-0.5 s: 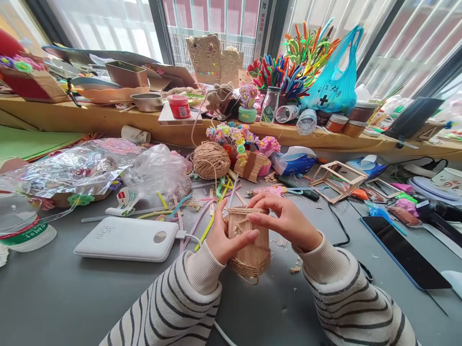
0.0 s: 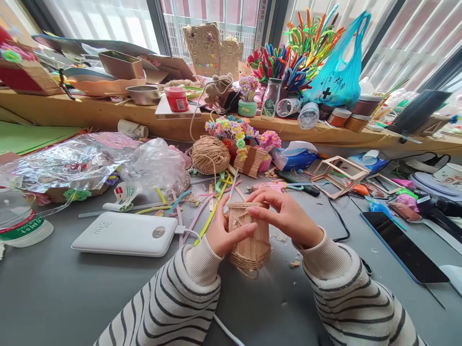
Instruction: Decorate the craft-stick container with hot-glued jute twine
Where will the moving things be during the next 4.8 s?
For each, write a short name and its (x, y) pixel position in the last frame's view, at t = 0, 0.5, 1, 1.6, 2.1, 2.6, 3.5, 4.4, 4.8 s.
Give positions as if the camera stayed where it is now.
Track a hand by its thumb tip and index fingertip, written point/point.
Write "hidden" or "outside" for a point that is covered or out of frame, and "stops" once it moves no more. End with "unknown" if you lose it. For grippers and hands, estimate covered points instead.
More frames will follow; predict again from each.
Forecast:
twine-wrapped craft-stick container: (249, 237) (249, 238) (250, 237) (250, 237) (239, 222) (230, 215) (222, 210) (238, 227) (242, 231)
pink hot glue gun: (272, 187) (272, 187) (272, 187) (272, 187) (272, 187) (272, 187) (275, 190) (289, 170) (307, 190)
jute twine strand: (250, 276) (249, 278) (248, 278) (250, 278) (250, 262) (248, 254) (252, 240) (266, 220) (267, 217)
left hand: (255, 222)/(228, 197) (256, 227)/(227, 195) (256, 224)/(228, 196) (255, 222)/(229, 197) (243, 211)/(218, 196) (235, 207)/(206, 196) (207, 199)/(216, 189) (237, 214)/(220, 195) (246, 219)/(222, 198)
right hand: (247, 212)/(250, 213) (247, 211)/(250, 213) (248, 211)/(250, 212) (249, 211)/(250, 212) (256, 203)/(258, 202) (243, 224)/(247, 225) (277, 195)/(283, 202) (294, 183)/(291, 183) (298, 208)/(309, 199)

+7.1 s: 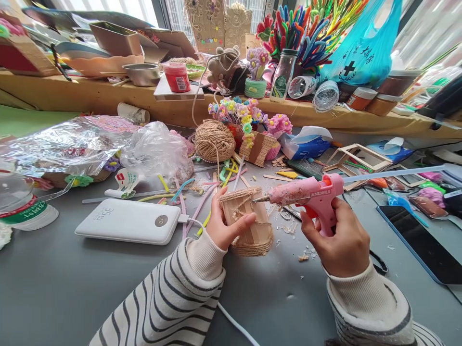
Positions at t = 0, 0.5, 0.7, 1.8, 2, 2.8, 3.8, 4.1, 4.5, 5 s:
pink hot glue gun: (315, 193) (316, 195) (315, 195) (316, 195) (316, 195) (317, 197) (318, 201) stops
left hand: (254, 212)/(226, 189) (254, 211)/(226, 189) (254, 212)/(226, 189) (253, 210)/(225, 189) (253, 209)/(225, 189) (251, 209)/(225, 189) (247, 206)/(226, 190) stops
right hand: (302, 212)/(320, 200) (303, 213)/(320, 200) (303, 213)/(321, 203) (304, 212)/(319, 204) (305, 214)/(320, 204) (307, 214)/(320, 206) (311, 218)/(322, 212) stops

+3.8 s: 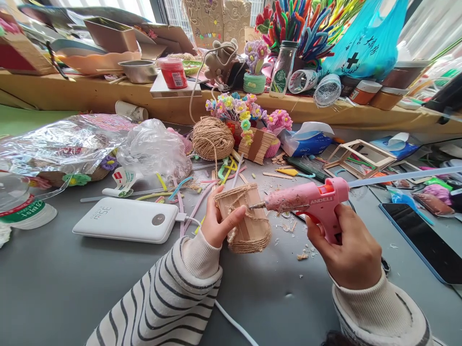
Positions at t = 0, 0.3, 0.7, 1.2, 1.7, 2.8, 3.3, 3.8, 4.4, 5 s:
pink hot glue gun: (317, 199) (317, 199) (317, 199) (319, 201) (319, 202) (325, 201) (324, 201) (325, 201) (327, 200) (329, 199)
right hand: (309, 216)/(321, 211) (310, 217)/(321, 210) (310, 217)/(322, 211) (312, 218)/(325, 210) (314, 220)/(324, 217) (313, 219)/(326, 220) (307, 220)/(327, 211) (311, 220)/(327, 215) (312, 219)/(325, 222) (315, 219)/(327, 219)

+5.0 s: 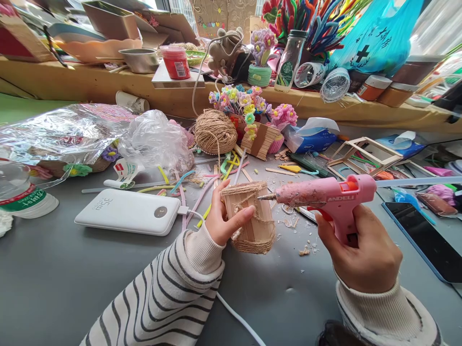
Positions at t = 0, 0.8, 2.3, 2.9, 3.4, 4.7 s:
twine-wrapped craft-stick container: (249, 217) (250, 218) (191, 185) (183, 183) (188, 186) hidden
pink hot glue gun: (335, 195) (339, 196) (322, 189) (330, 191) stops
jute twine strand: hidden hidden (250, 238) (264, 197) (275, 168) (250, 191)
left hand: (253, 206)/(229, 182) (254, 206)/(230, 182) (158, 172)/(187, 160) (141, 173)/(173, 156) (151, 175)/(182, 158) unknown
right hand: (320, 215)/(332, 215) (320, 215)/(331, 217) (308, 198)/(309, 191) (281, 201)/(279, 205) (301, 181)/(300, 183) (266, 209)/(253, 203)

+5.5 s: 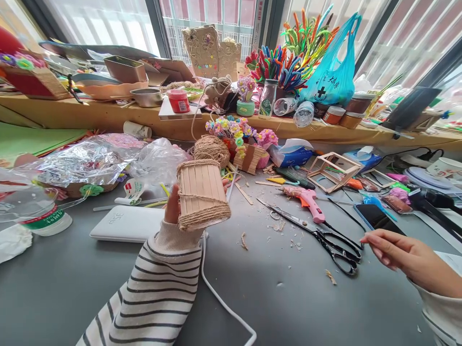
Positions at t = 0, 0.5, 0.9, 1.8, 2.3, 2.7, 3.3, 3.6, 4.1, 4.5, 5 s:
twine-wrapped craft-stick container: (202, 195) (201, 196) (212, 206) (237, 231) (236, 210) (236, 215) (232, 217) stops
jute twine strand: (310, 213) (305, 192) (243, 187) (273, 169) (273, 205) (256, 212) (246, 216) (243, 216) (241, 219) stops
left hand: (173, 178)/(215, 175) (172, 180)/(215, 177) (187, 187)/(224, 183) (225, 212)/(242, 206) (231, 206)/(224, 187) (239, 215)/(218, 198) (229, 213)/(215, 199) (229, 212)/(219, 196) (227, 209)/(221, 196) (229, 211)/(220, 197) (230, 214)/(222, 197)
right hand: (368, 237)/(362, 246) (338, 207)/(332, 213) (259, 187)/(253, 198) (295, 156)/(285, 157) (302, 205)/(304, 203) (267, 222)/(262, 217) (254, 220)/(252, 218) (250, 221)/(248, 220) (247, 223)/(245, 222) (246, 226)/(243, 223) (245, 227)/(242, 224)

